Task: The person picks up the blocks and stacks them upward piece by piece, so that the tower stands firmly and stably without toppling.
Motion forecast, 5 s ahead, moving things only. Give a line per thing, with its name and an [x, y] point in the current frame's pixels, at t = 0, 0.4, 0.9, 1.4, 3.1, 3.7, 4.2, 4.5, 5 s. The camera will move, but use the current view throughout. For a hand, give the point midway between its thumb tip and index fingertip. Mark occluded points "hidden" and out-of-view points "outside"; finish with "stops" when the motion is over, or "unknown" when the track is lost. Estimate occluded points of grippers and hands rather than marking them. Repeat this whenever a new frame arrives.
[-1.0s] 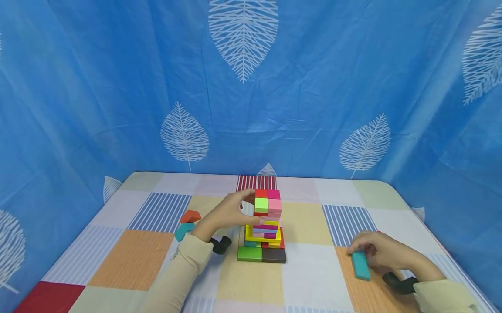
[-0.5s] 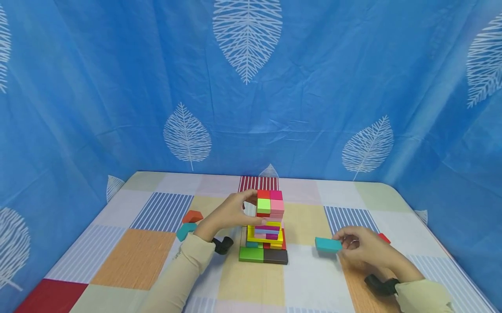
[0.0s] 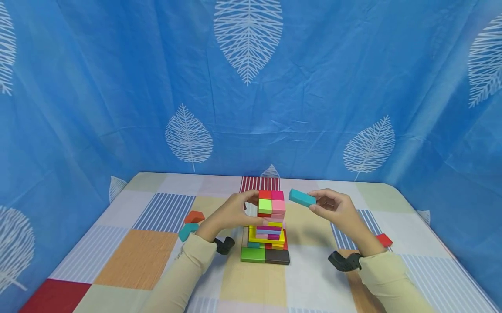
teal rectangular block: [302, 198] [283, 188] [272, 192] stops
red rectangular block: [384, 241] [384, 241] [384, 241] [384, 241] hidden [335, 208] [303, 202] [286, 202] [274, 202]
right hand: [313, 202] [292, 190] [282, 192] [281, 192] unknown

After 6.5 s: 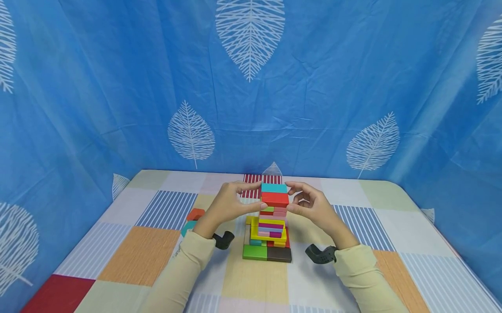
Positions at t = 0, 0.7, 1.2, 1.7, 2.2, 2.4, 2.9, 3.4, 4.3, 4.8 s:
orange triangular block: [196, 214] [196, 214] [198, 212] [234, 178] [269, 179] [274, 183] stops
teal triangular block: [188, 227] [188, 227] [188, 227] hidden hidden hidden hidden hidden [194, 226] [229, 187]
left hand: [265, 193] [213, 198] [199, 213] [235, 179] [271, 178] [277, 180] [279, 182] [271, 178] [198, 228] [230, 188]
right hand: [288, 195] [284, 205] unknown

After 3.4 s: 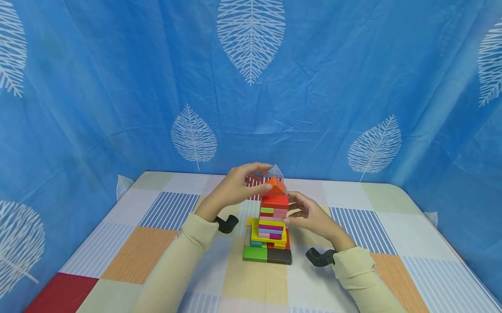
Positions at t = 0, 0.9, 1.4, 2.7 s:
teal triangular block: hidden [196, 227] [228, 189] [273, 194]
left hand: [271, 180] [199, 229] [230, 190] [273, 197]

